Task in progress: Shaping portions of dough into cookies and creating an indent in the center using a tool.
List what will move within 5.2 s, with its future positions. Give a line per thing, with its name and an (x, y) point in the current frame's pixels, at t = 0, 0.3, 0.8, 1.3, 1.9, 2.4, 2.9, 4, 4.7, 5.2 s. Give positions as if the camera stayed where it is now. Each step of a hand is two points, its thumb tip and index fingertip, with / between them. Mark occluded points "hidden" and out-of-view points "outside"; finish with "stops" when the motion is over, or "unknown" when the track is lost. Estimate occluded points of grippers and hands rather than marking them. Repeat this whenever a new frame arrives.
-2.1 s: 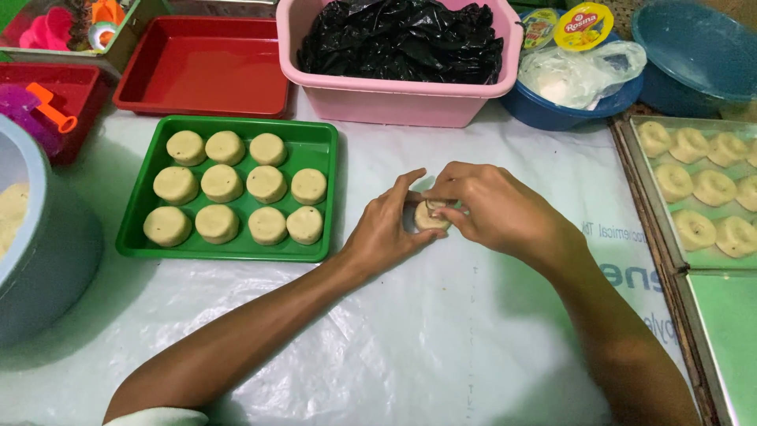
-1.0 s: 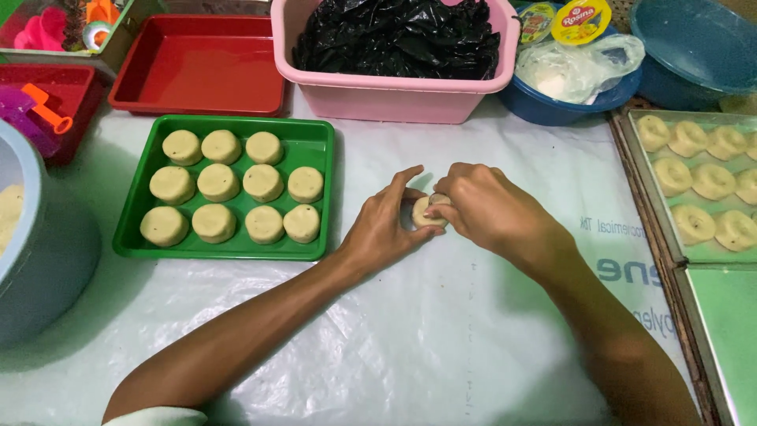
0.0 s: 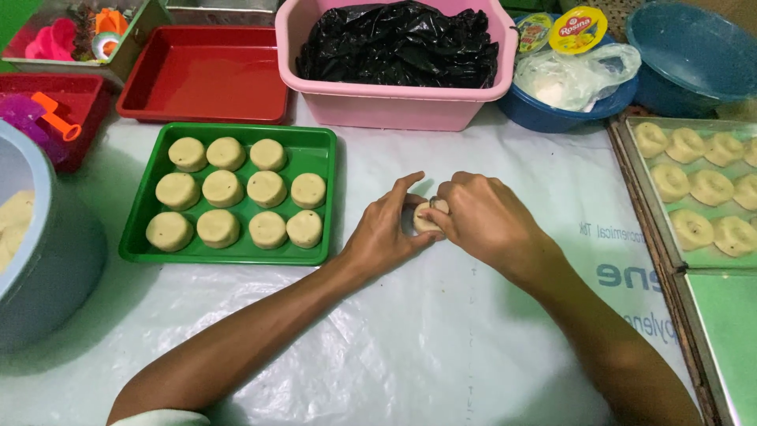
metal piping tip: (438, 207) (435, 215) (435, 207) (434, 215) (436, 213) (432, 212) (435, 215) (432, 210) (435, 208) (466, 197)
left hand: (434, 237)/(423, 174) (436, 238)/(422, 175) (435, 237)/(423, 174) (433, 238)/(423, 174) (435, 239)/(423, 174) (433, 238)/(422, 174) (433, 239)/(424, 174) (433, 239)/(424, 175) (433, 239)/(425, 178) (438, 246)/(432, 223)
right hand: (431, 213)/(448, 212) (448, 220)/(446, 215) (435, 215)/(447, 213) (442, 224)/(447, 220) (449, 229)/(437, 211) (441, 220)/(446, 223) (445, 225)/(439, 217) (435, 223)/(437, 214) (435, 218)/(444, 210) (466, 207)/(472, 190)

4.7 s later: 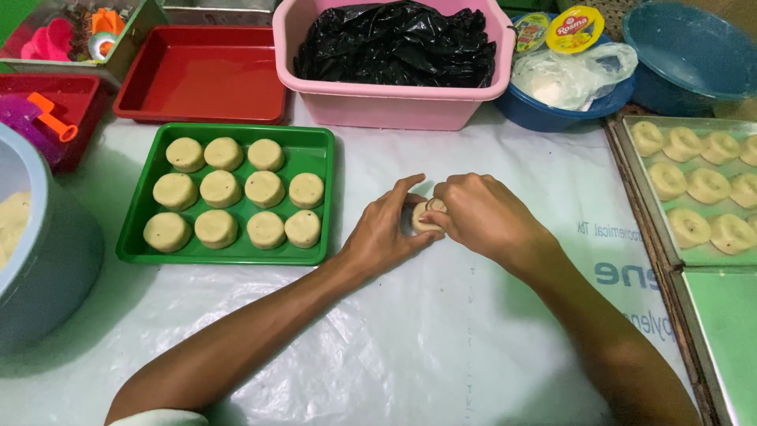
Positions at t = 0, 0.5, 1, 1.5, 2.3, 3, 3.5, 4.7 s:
metal piping tip: (434, 207) (466, 195) (459, 199) (459, 206) (430, 218) (432, 214) stops
left hand: (432, 238)/(424, 177) (437, 245)/(431, 222) (438, 241)/(429, 224) (433, 244)/(426, 214) (431, 243)/(428, 182) (428, 243)/(426, 178) (426, 243)/(425, 179) (432, 246)/(427, 197)
right hand: (434, 217)/(443, 208) (465, 205)/(471, 188) (462, 211)/(463, 196) (468, 219)/(463, 201) (441, 227)/(440, 219) (434, 227)/(440, 219) (434, 226)/(445, 220) (440, 225)/(445, 210)

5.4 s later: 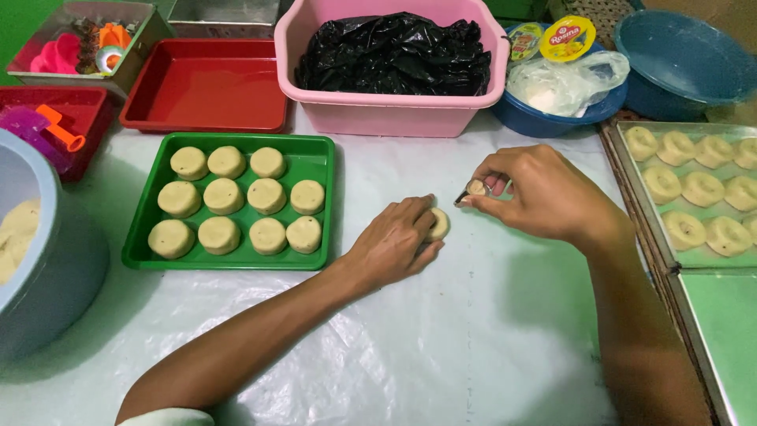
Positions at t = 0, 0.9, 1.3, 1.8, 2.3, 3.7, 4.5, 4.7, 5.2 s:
round cookie dough piece: (435, 224) (431, 226) (432, 225) (421, 227) (468, 207) (692, 280) (703, 293) stops
metal piping tip: (471, 192) (465, 230) stops
left hand: (436, 244)/(430, 219) (432, 230)/(428, 211) (431, 229)/(421, 197) (420, 224)/(417, 218) (486, 223)/(481, 184) (595, 338)/(605, 317) (446, 298)/(455, 288) (407, 273)/(409, 251) (374, 247)/(364, 220)
right hand: (472, 201)/(480, 188) (467, 217)/(464, 211) (448, 224)/(452, 204) (437, 229)/(440, 216) (512, 210)/(503, 197) outside/(752, 278) (606, 223)/(605, 211) (512, 225)/(504, 211) (338, 193)/(334, 180)

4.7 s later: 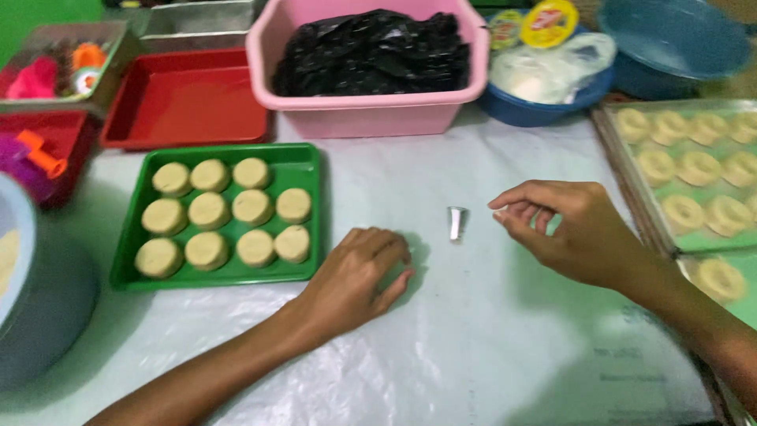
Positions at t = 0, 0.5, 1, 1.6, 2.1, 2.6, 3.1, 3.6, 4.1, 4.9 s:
metal piping tip: (457, 222) (457, 222) (457, 222) (457, 222) (457, 222) (457, 222) (457, 222) (456, 217) (460, 196) (399, 197)
round cookie dough piece: (251, 173) (251, 173) (246, 168) (260, 174) (280, 161) (395, 215) stops
left hand: (404, 277)/(405, 254) (369, 252)/(358, 224) (361, 246)/(350, 207) (357, 239)/(346, 203) (364, 244)/(348, 202) (385, 253)/(364, 182) (398, 239)/(385, 184) (396, 236)/(388, 185) (402, 236)/(379, 183) (400, 236)/(382, 183)
right hand: (508, 222)/(499, 208) (329, 200)/(324, 187) (237, 186)/(236, 173) (265, 184)/(254, 168) (267, 175)/(268, 154) (390, 220)/(386, 210) (445, 212)/(434, 193) (447, 221)/(459, 203) (452, 220)/(450, 198) (411, 207)/(396, 191)

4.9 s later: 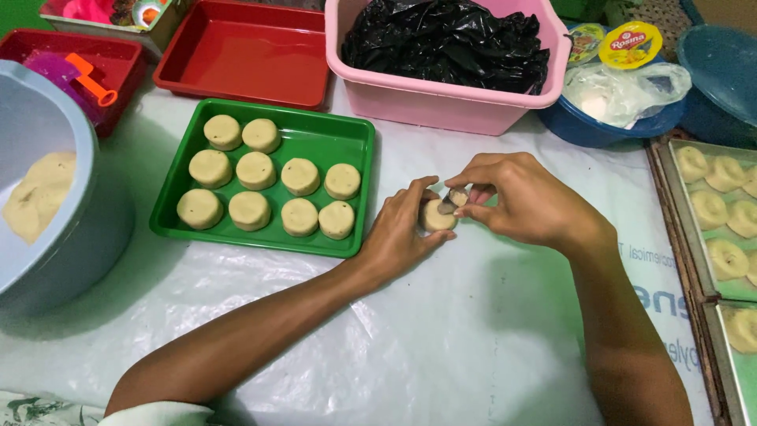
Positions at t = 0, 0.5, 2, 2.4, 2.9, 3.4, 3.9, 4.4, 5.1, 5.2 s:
metal piping tip: (453, 200) (455, 211) (448, 203) (452, 207) (446, 207) (446, 216) (447, 207) (450, 215) stops
right hand: (470, 213)/(457, 194) (477, 214)/(447, 213) (445, 210)/(469, 218) (445, 224)/(440, 191) (448, 214)/(456, 215) (460, 222)/(455, 219) (441, 211)/(460, 219) (458, 218)/(463, 219) (460, 224)/(450, 209) (454, 218)/(456, 208)

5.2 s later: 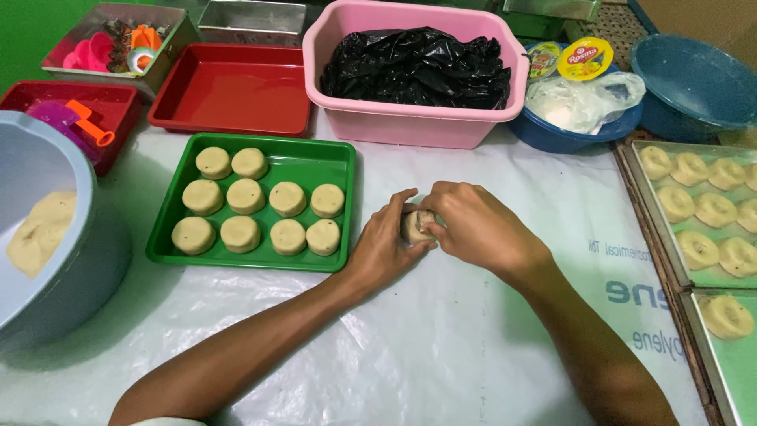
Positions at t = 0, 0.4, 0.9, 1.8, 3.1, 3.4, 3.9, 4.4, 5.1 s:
metal piping tip: (425, 221) (423, 219) (422, 218) (423, 221) (427, 220) (423, 222) (423, 222) (423, 220) (452, 213)
left hand: (424, 248)/(416, 193) (423, 246)/(416, 192) (422, 247)/(416, 192) (425, 246)/(417, 191) (427, 246)/(415, 193) (424, 249)/(416, 194) (426, 249)/(417, 198) (424, 247)/(418, 200) (428, 249)/(420, 233)
right hand: (431, 227)/(432, 217) (427, 237)/(425, 211) (425, 230)/(435, 228) (427, 241)/(428, 222) (422, 236)/(425, 211) (431, 228)/(429, 224) (432, 231)/(424, 223) (426, 243)/(425, 215) (453, 221)/(458, 215)

